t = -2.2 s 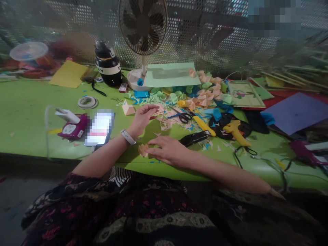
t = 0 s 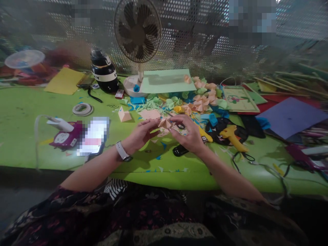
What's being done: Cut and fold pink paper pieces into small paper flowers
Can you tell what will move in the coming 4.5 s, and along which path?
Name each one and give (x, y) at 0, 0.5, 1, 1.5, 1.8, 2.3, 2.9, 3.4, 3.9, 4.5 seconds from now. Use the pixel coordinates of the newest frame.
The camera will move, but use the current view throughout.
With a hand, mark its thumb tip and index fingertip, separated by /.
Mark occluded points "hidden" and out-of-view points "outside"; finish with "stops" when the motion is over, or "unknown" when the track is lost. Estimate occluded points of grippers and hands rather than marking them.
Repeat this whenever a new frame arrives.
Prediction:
left hand: (159, 120)/(159, 121) (160, 121)/(160, 121) (160, 121)/(160, 121) (161, 122)/(160, 122) (162, 123)/(162, 123) (166, 130)/(166, 119) (163, 128)/(168, 121) stops

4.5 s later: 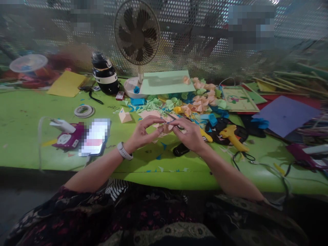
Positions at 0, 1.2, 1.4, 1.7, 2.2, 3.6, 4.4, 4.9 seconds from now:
left hand: (164, 130)/(167, 123) (162, 130)/(165, 127) (160, 129)/(164, 127) (161, 130)/(165, 127) (162, 132)/(168, 126) (162, 127)/(163, 129) (164, 129)/(164, 117) (164, 130)/(165, 129)

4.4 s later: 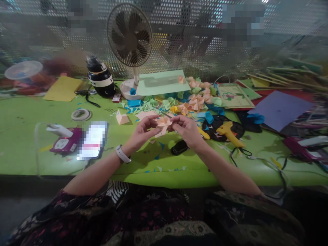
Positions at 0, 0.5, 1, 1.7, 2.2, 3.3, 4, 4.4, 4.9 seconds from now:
pink folded paper flower: (164, 123) (162, 128) (163, 131) (162, 132) (161, 128) (156, 125) (152, 130) (152, 127) (164, 131)
left hand: (161, 129)/(160, 117) (160, 130)/(162, 129) (157, 132)/(159, 135) (158, 133)/(160, 134) (158, 130)/(164, 125) (157, 125)/(153, 129) (146, 128)/(146, 127) (146, 122)/(145, 122) (162, 134)/(165, 131)
right hand: (170, 125)/(169, 122) (167, 129)/(164, 129) (165, 132)/(162, 132) (165, 135)/(161, 132) (166, 127)/(163, 129) (179, 119)/(179, 120) (178, 132)/(177, 132) (177, 130)/(176, 132) (168, 130)/(168, 131)

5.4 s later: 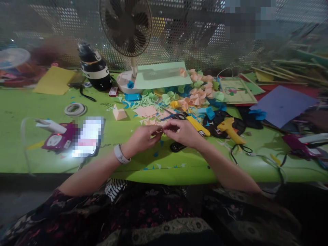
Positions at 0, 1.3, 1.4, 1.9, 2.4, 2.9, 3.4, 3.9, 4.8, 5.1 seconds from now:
pink folded paper flower: (159, 131) (155, 127) (155, 128) (156, 119) (158, 116) (151, 111) (148, 108) (147, 104) (149, 108) (152, 108)
left hand: (160, 133)/(163, 135) (151, 120)/(150, 125) (150, 122)/(148, 124) (150, 121)/(153, 121) (153, 118)/(154, 118) (150, 114)/(146, 116) (146, 111)/(145, 111) (145, 111)/(143, 108) (147, 112)/(145, 110) (149, 113)/(148, 112)
right hand: (164, 131)/(163, 131) (171, 125)/(168, 126) (171, 124)/(168, 125) (169, 124)/(166, 124) (170, 122)/(166, 119) (188, 108)/(185, 108) (192, 107)/(191, 110) (197, 104)/(196, 105) (236, 112)/(237, 110) (227, 134)/(231, 131)

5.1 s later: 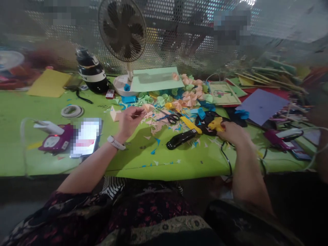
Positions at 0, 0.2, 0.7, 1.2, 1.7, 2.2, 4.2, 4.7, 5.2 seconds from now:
yellow hot glue gun: (218, 125) (217, 124) (236, 111) (172, 108) (170, 114) (169, 115) (167, 118) (187, 108) (204, 99)
right hand: (216, 132)/(220, 129) (213, 130)/(218, 125) (225, 117)/(229, 115) (167, 119)/(166, 113) (162, 123)/(161, 120) (162, 123)/(164, 123) (163, 125)/(169, 128) unknown

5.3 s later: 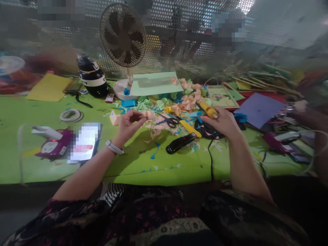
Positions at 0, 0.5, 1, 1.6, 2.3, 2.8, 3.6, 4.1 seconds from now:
yellow hot glue gun: (208, 110) (212, 128) (210, 131) stops
left hand: (147, 120)/(141, 117) (145, 118)/(140, 115) (144, 117)/(140, 116) (144, 117)/(139, 112) (146, 117)/(145, 117) (151, 123)/(153, 122) (150, 121)/(149, 121) (149, 120)/(149, 120)
right hand: (199, 116)/(209, 118) (212, 132)/(217, 128) (158, 133)/(156, 135) (152, 135)/(153, 135) (153, 131)/(153, 135) (155, 123)/(156, 125) (154, 125)/(154, 121) (152, 122)/(154, 121)

